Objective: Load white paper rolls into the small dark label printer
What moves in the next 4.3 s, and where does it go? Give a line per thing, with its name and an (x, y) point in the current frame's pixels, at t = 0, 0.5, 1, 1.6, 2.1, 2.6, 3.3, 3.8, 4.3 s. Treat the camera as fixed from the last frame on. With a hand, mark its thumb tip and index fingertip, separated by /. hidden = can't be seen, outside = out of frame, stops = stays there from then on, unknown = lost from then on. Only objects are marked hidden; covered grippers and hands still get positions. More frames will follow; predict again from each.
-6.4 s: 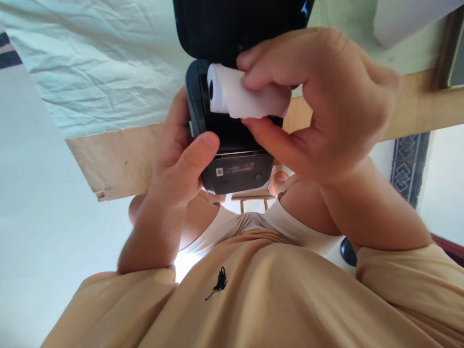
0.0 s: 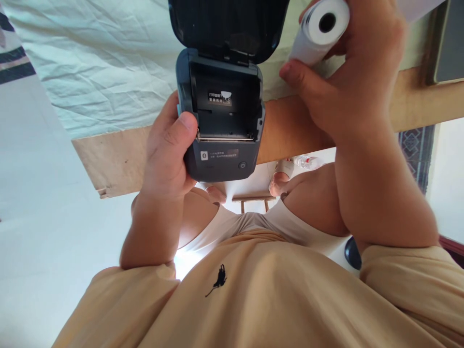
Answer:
thick white paper roll with narrow core: (316, 36) (304, 39) (304, 39) (304, 39) (304, 39) (304, 39) (304, 39) (304, 39) hidden
thin white paper roll with wide core: (420, 8) (420, 8) (363, 31) (362, 38) (382, 15) (368, 14) (375, 22) (323, 46) (231, 90)
left hand: (174, 114)/(208, 91) (180, 118)/(206, 91) (169, 113)/(207, 90) (171, 112)/(208, 98) (174, 116)/(212, 99) (166, 113)/(208, 96) (174, 115)/(209, 94) (179, 106)/(210, 91) unknown

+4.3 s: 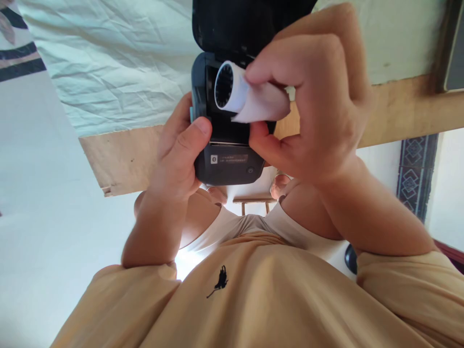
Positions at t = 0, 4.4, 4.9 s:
right hand: (272, 109)/(244, 70) (237, 147)/(232, 62) (239, 144)/(236, 66)

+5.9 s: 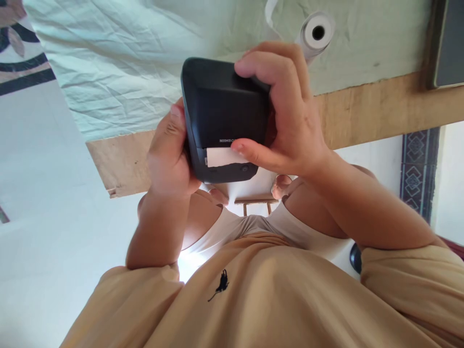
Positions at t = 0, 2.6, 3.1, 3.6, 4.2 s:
thick white paper roll with narrow core: (313, 39) (313, 39) (313, 39) (299, 71) (299, 61)
thin white paper roll with wide core: hidden (377, 18) (390, 1) stops
right hand: (234, 149)/(234, 70) (353, 52)/outside (310, 83)/outside (283, 86)/(287, 57) (305, 90)/(301, 24)

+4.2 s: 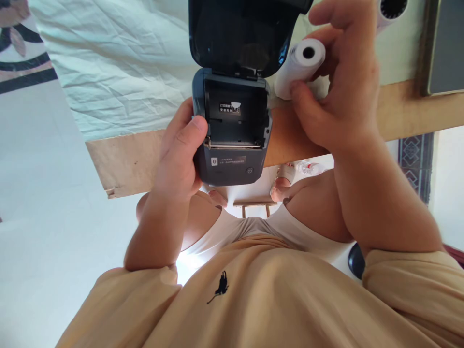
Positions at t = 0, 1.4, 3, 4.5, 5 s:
small dark label printer: (233, 116) (232, 123) (234, 126) (229, 121) (233, 124)
thick white paper roll with narrow core: (299, 68) (245, 101) hidden hidden hidden
left hand: (194, 107)/(216, 100) (191, 110)/(219, 105) (228, 159)/(203, 79) unknown
right hand: (305, 94)/(301, 32) (255, 117)/(240, 77) (309, 75)/(284, 66) (241, 150)/(235, 72) (236, 161)/(243, 76)

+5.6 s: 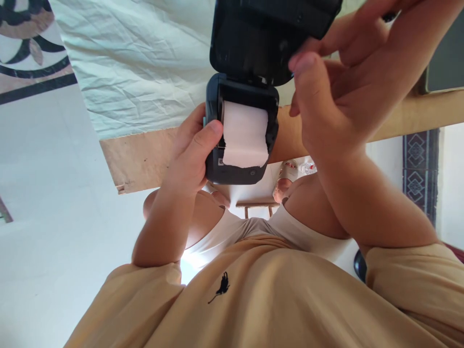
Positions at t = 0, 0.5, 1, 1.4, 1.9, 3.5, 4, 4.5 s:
thick white paper roll with narrow core: (245, 126) (252, 132) (371, 37) (332, 43) (304, 56) stops
thin white paper roll with wide core: (370, 23) (370, 23) (370, 23) (370, 23) (370, 23) (249, 109) (242, 123) hidden
left hand: (203, 111)/(235, 111) (222, 127)/(241, 113) (211, 104)/(232, 98) (214, 109)/(232, 102) (213, 107)/(231, 99) (213, 116)/(231, 109) (235, 150)/(217, 78) (231, 166)/(208, 72)
right hand: (303, 61)/(323, 21) (258, 142)/(248, 115) (389, 11)/(329, 10) (300, 63)/(312, 48) (386, 16)/outside (256, 117)/(252, 114) (256, 152)/(256, 128) unknown

